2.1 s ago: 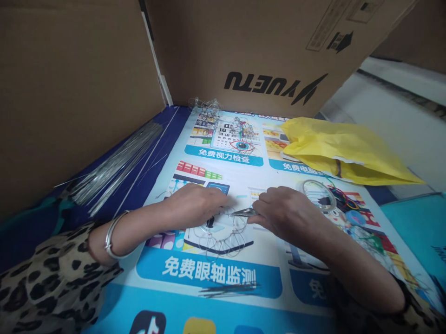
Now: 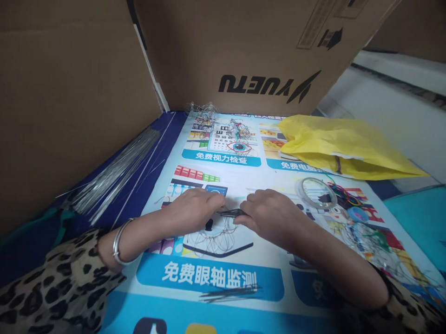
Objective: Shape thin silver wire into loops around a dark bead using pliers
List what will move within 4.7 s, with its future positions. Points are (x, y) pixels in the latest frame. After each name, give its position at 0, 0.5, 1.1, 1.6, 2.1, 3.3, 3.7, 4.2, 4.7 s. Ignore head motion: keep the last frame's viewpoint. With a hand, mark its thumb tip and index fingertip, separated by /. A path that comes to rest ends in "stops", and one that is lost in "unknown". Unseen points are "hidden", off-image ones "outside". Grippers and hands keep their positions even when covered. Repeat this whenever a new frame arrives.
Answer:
left hand: (208, 208)/(217, 209) (210, 212)/(224, 213) (207, 212)/(217, 213) (209, 207)/(215, 209) (208, 204)/(212, 206) (206, 202)/(210, 202) (207, 200)/(211, 202) (207, 201)/(213, 205) (206, 200)/(214, 205)
right hand: (236, 219)/(247, 215) (238, 220)/(252, 216) (237, 218)/(248, 215) (237, 217)/(247, 213) (235, 216)/(242, 213) stops

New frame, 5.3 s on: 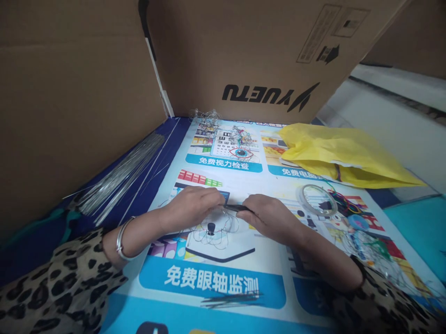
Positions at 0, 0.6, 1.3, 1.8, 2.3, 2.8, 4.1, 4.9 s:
looped silver wire ornament: (219, 226) (218, 229) (220, 227) (223, 225) (222, 230) (222, 230) (220, 230) (222, 215)
right hand: (238, 213)/(246, 214) (236, 217)/(244, 215) (235, 216)/(245, 214) (236, 213)/(247, 211) (236, 217)/(248, 216) (235, 218)/(247, 215) (235, 219)/(246, 214) (246, 210)/(256, 206)

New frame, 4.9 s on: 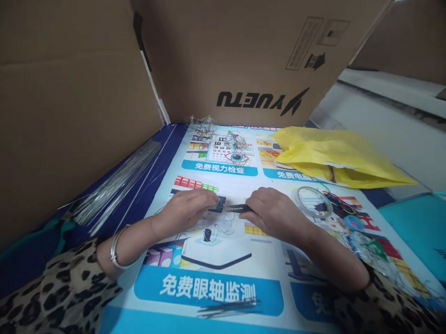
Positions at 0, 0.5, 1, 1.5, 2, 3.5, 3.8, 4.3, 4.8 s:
looped silver wire ornament: (217, 221) (217, 217) (215, 223) (217, 223) (223, 233) (219, 228) stops
left hand: (207, 205)/(216, 208) (211, 206)/(216, 209) (211, 197)/(210, 200) (215, 195)/(209, 199) (220, 206)/(215, 210) (217, 203)/(215, 204) (220, 204)/(218, 206) stops
right hand: (241, 214)/(252, 210) (243, 211)/(254, 207) (240, 211)/(249, 210) (239, 213)/(249, 210) (246, 215)/(255, 211) (244, 209)/(246, 203) (236, 214)/(242, 209) stops

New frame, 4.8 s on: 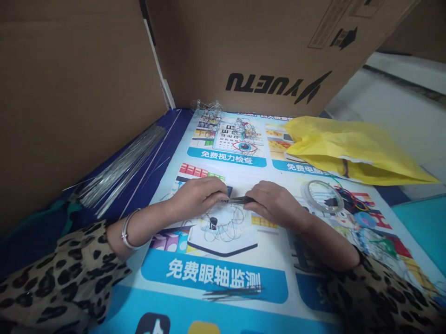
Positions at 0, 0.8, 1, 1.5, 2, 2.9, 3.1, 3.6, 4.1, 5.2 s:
left hand: (226, 195)/(225, 197) (218, 191)/(216, 195) (202, 191)/(202, 196) (193, 204)/(188, 210) (185, 200)/(183, 204) (171, 194)/(168, 199) (172, 192)/(170, 196) (173, 199)/(170, 200) (179, 195)/(172, 203) (190, 181)/(189, 183)

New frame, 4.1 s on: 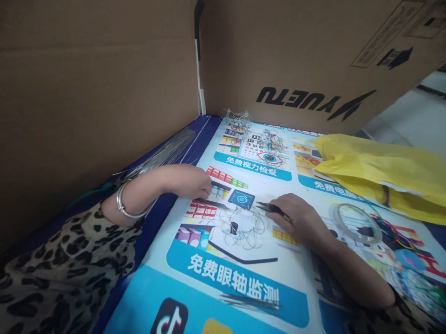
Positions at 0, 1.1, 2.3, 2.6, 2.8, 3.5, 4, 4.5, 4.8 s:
dark needle-nose pliers: (272, 208) (272, 207) (275, 206) (275, 208) (276, 208) (274, 213) (269, 216) (267, 218) (268, 220)
left hand: (205, 195)/(198, 201) (218, 183)/(215, 185) (262, 196)/(256, 198) (259, 195)/(256, 197) (248, 185)/(247, 189) (246, 195)/(240, 201) (247, 198)/(238, 202) stops
right hand: (268, 214)/(269, 207) (269, 213)/(270, 208) (271, 211)/(269, 210) (271, 214)/(270, 210) (273, 214)/(273, 208) (272, 220)/(272, 214) (270, 224)/(277, 222) (271, 225)/(279, 225) (271, 227)/(278, 225)

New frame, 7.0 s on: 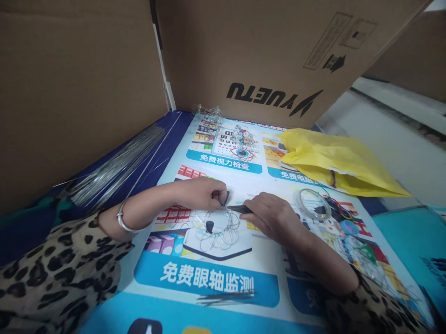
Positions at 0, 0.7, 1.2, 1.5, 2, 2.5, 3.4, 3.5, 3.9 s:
dark needle-nose pliers: (242, 209) (239, 209) (238, 210) (238, 212) (237, 215) (240, 220) (247, 214) (247, 214) (248, 208)
left hand: (218, 208)/(221, 205) (216, 202)/(217, 206) (217, 199)/(217, 205) (217, 200)/(218, 206) (216, 200)/(217, 207) (213, 198)/(221, 202) (215, 214)/(212, 225) (215, 214)/(213, 225) (219, 212)/(218, 222)
right hand: (243, 217)/(246, 211) (241, 217)/(249, 214) (240, 217)/(248, 214) (240, 218)/(247, 215) (240, 222)/(247, 218) (244, 225)/(252, 225) (250, 219)/(259, 220) (250, 220)/(259, 219) (249, 214)/(255, 213)

